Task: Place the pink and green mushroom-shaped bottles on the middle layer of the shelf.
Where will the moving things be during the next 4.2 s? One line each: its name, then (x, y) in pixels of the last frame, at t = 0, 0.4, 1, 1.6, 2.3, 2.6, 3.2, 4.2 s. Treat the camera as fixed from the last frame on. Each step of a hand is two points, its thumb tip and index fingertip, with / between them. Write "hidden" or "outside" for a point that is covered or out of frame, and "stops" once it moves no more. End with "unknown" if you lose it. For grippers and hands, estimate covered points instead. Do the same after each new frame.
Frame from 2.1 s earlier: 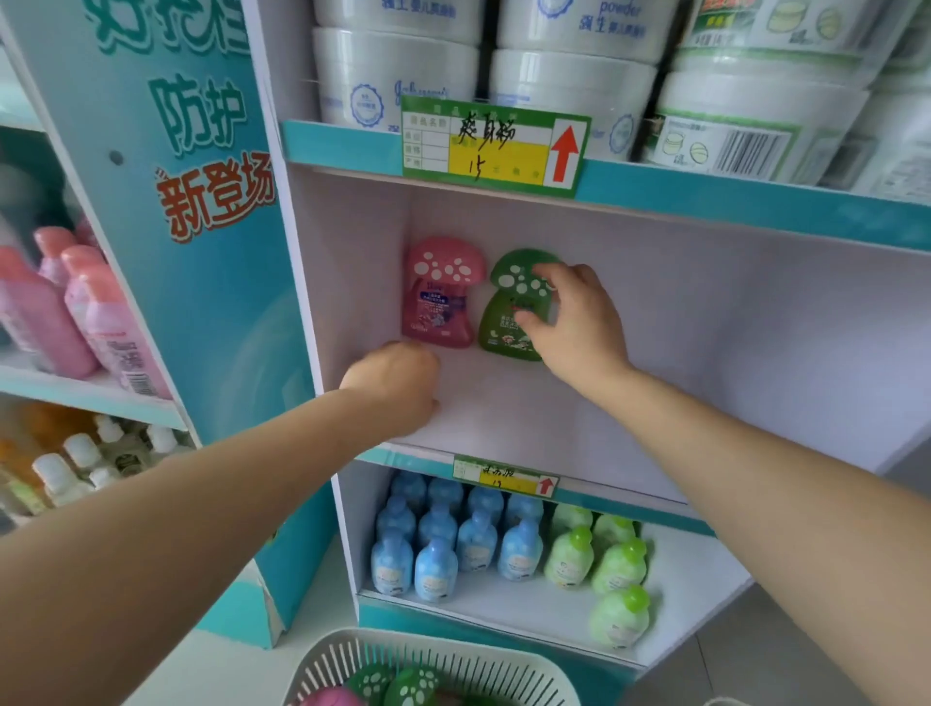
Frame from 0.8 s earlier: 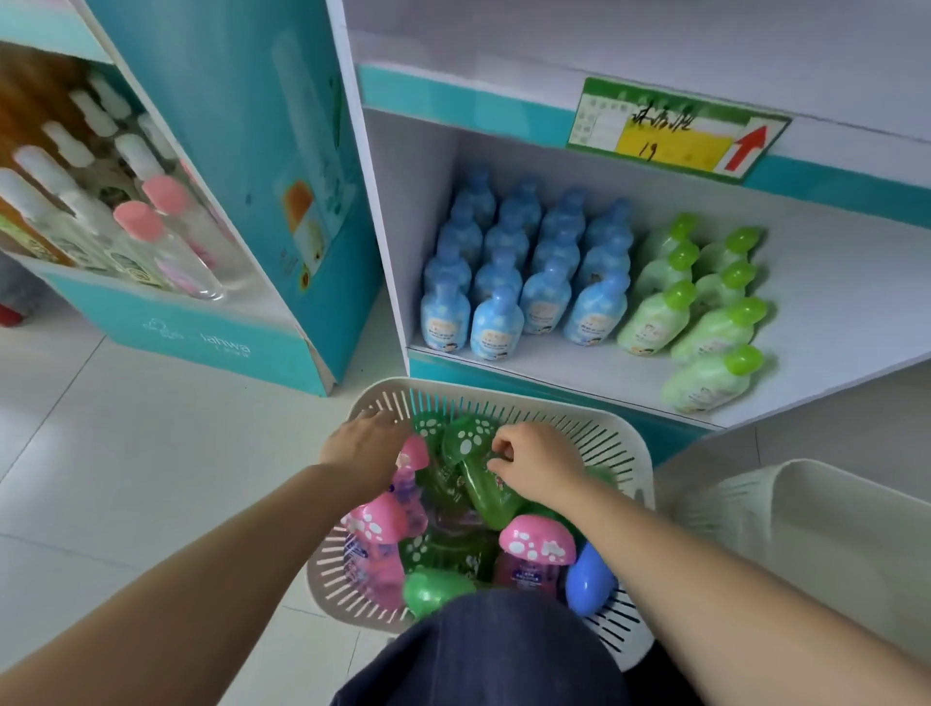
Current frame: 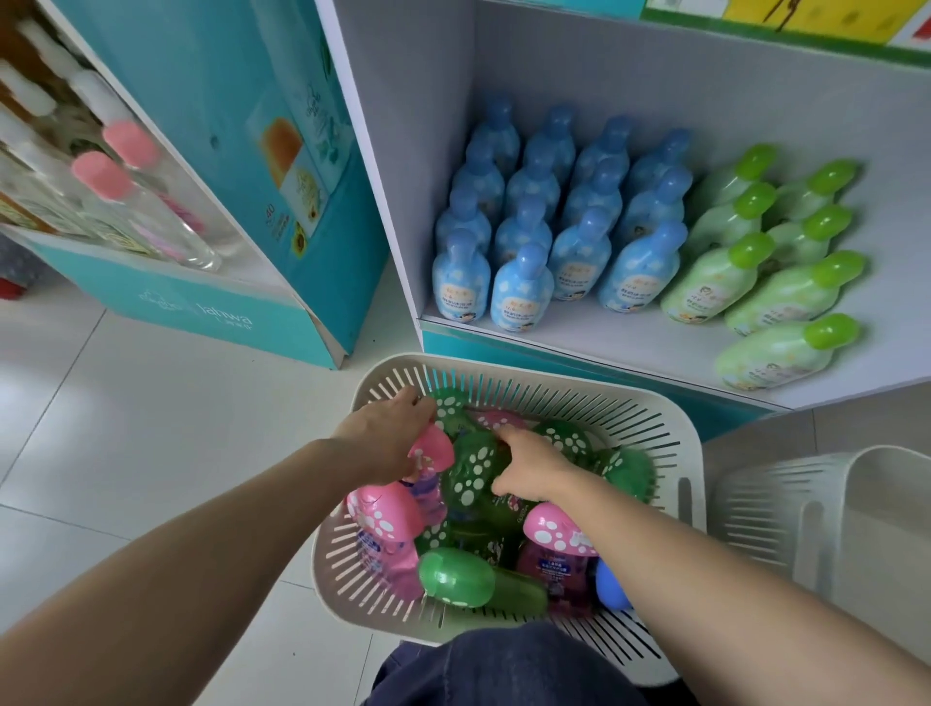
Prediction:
pink mushroom-shaped bottle: (426, 469) (431, 462) (433, 416) hidden hidden hidden hidden hidden
green mushroom-shaped bottle: (479, 477) (476, 493) (548, 437) hidden hidden hidden outside outside
left hand: (419, 464)/(432, 412) (424, 455)/(436, 407) (453, 406)/(442, 308) unknown
right hand: (493, 488)/(493, 426) (480, 518)/(469, 448) (522, 454)/(545, 355) (799, 402)/outside unknown

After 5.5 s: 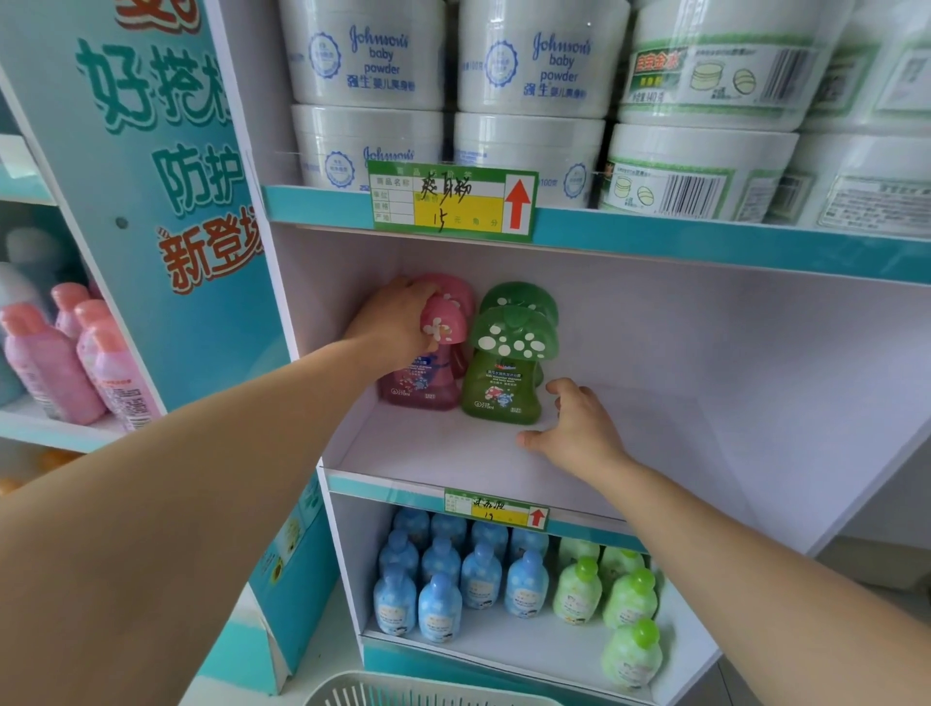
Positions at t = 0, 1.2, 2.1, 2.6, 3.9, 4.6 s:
green mushroom-shaped bottle: outside outside outside outside outside (561, 632)
left hand: (432, 338)/(436, 285) (376, 585)/(398, 541) outside outside outside/(404, 670) (494, 649)/(441, 529)
right hand: (515, 433)/(545, 382) (491, 646)/(494, 598) outside outside outside/(449, 627) (522, 594)/(573, 514)

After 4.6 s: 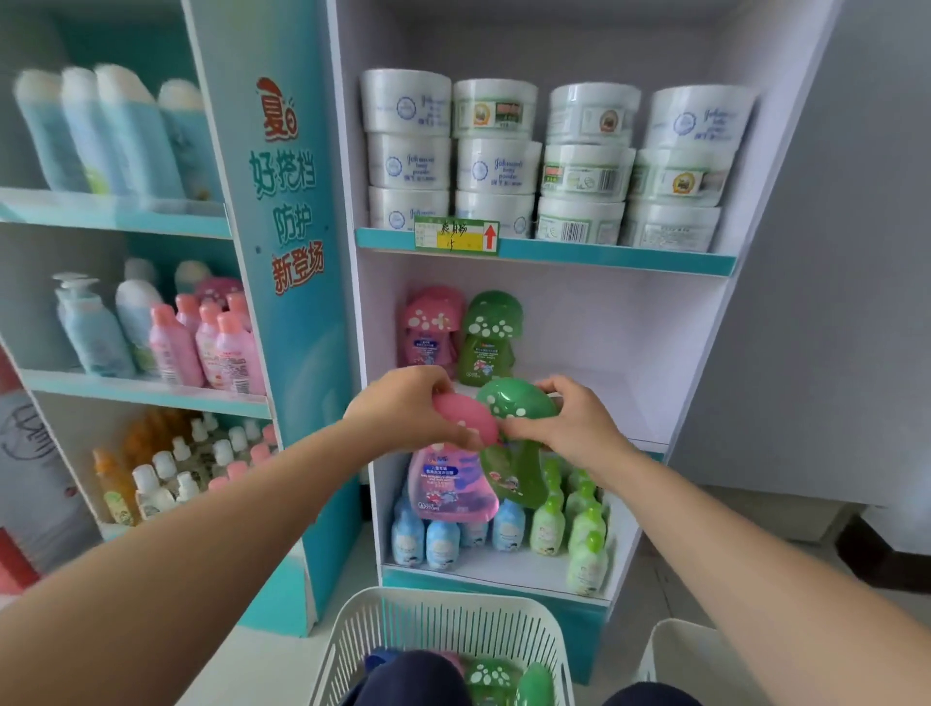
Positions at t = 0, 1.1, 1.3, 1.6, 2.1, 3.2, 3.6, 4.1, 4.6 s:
pink mushroom-shaped bottle: (455, 459) (523, 339) (540, 332) (546, 334) (562, 322) (547, 340) (547, 343) (561, 337) (555, 334)
green mushroom-shaped bottle: (516, 441) (575, 360) (588, 355) (601, 344) (608, 351) (601, 343) stops
left hand: (484, 444)/(455, 402) (546, 336)/(517, 307) (561, 327)/(533, 300) (567, 328)/(540, 305) (588, 318)/(565, 298) (569, 333)/(548, 311) (568, 336)/(547, 312) (585, 329)/(560, 314) (579, 326)/(555, 309)
right hand: (497, 428)/(523, 397) (566, 348)/(576, 328) (578, 341)/(590, 322) (597, 328)/(601, 304) (618, 338)/(623, 317) (614, 326)/(620, 306) (616, 327)/(622, 304) (594, 394)/(597, 382) (587, 410)/(592, 400)

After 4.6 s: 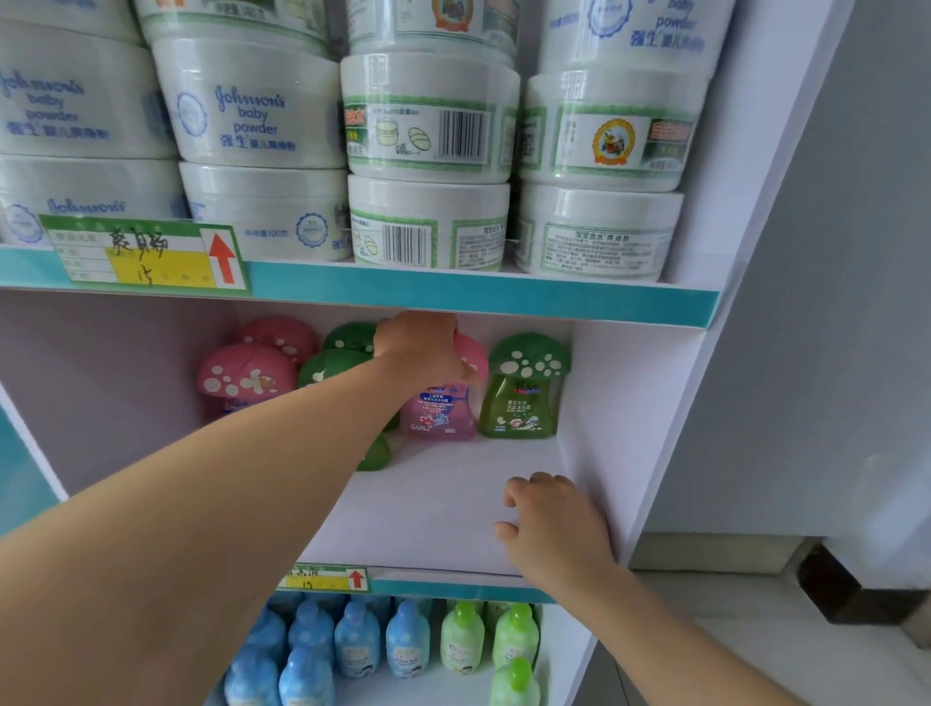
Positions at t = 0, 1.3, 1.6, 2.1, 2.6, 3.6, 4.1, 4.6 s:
left hand: (481, 371)/(448, 346) (420, 422)/(407, 383) (362, 574)/(361, 521) outside outside outside outside (89, 681)/(120, 553)
right hand: (492, 508)/(503, 486) (468, 523)/(479, 504) (413, 628)/(429, 610) outside outside outside outside outside/(286, 569)

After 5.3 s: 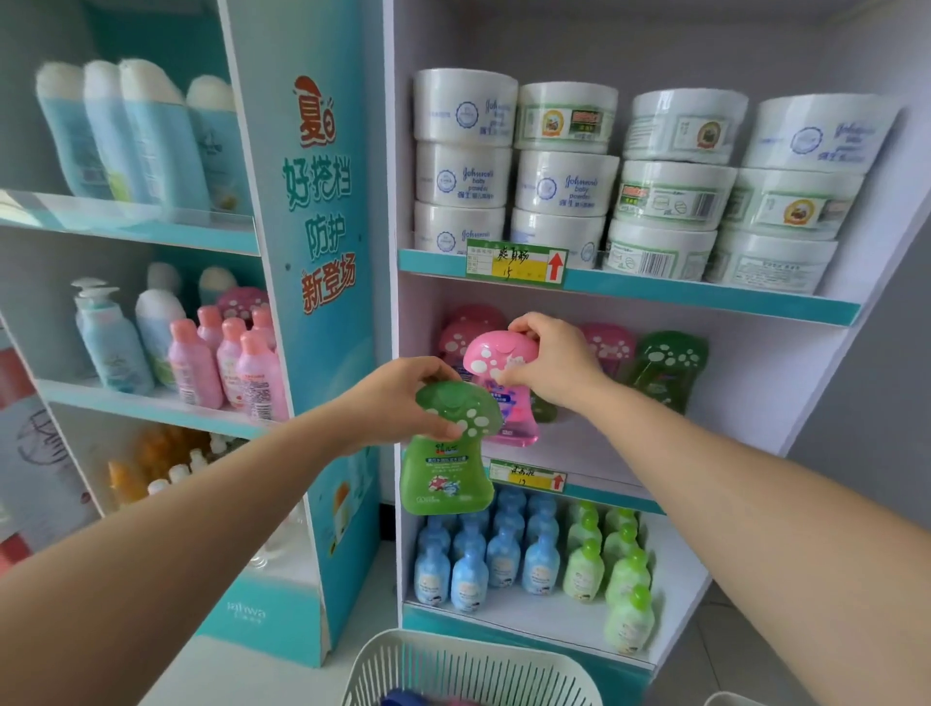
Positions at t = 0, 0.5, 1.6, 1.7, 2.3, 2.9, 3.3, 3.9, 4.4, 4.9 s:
green mushroom-shaped bottle: (449, 448) (437, 454) (452, 449) (458, 445) (543, 389) (538, 396) stops
pink mushroom-shaped bottle: (503, 387) (463, 385) (458, 376) (463, 372) (461, 390) stops
blue mushroom-shaped bottle: (403, 699) (403, 699) (403, 699) (403, 699) (403, 699) (403, 699) (403, 699) (403, 699) (403, 699) outside
left hand: (461, 435)/(463, 389) (450, 445)/(455, 401) (463, 440)/(466, 396) (469, 437)/(472, 393) (560, 372)/(559, 331) (553, 379)/(557, 346) (550, 387)/(556, 329) (505, 556)/(513, 544) outside/(435, 694) outside
right hand: (495, 378)/(508, 330) (457, 382)/(476, 339) (455, 373)/(479, 325) (461, 379)/(490, 328) (595, 453)/(585, 440) (596, 462)/(589, 448) (602, 458)/(595, 447) (569, 564)/(563, 550) (537, 682)/(533, 668) outside

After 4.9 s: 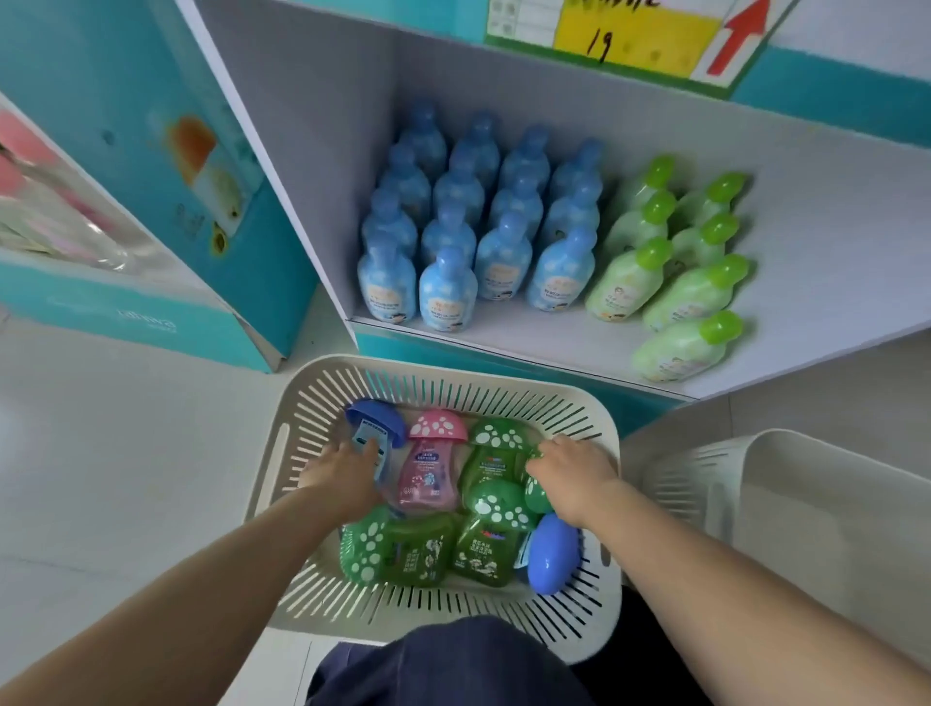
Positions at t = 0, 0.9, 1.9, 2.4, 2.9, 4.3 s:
blue mushroom-shaped bottle: (370, 444) (423, 444) (442, 451) (433, 400) hidden hidden
green mushroom-shaped bottle: (538, 488) (485, 430) (568, 463) (602, 475) hidden hidden
left hand: (385, 487)/(374, 434) (407, 497)/(442, 421) (504, 446)/(485, 351) (548, 357)/(483, 213) unknown
right hand: (565, 487)/(541, 468) (469, 435)/(486, 410) (549, 345)/(560, 306) (634, 489)/(595, 305) unknown

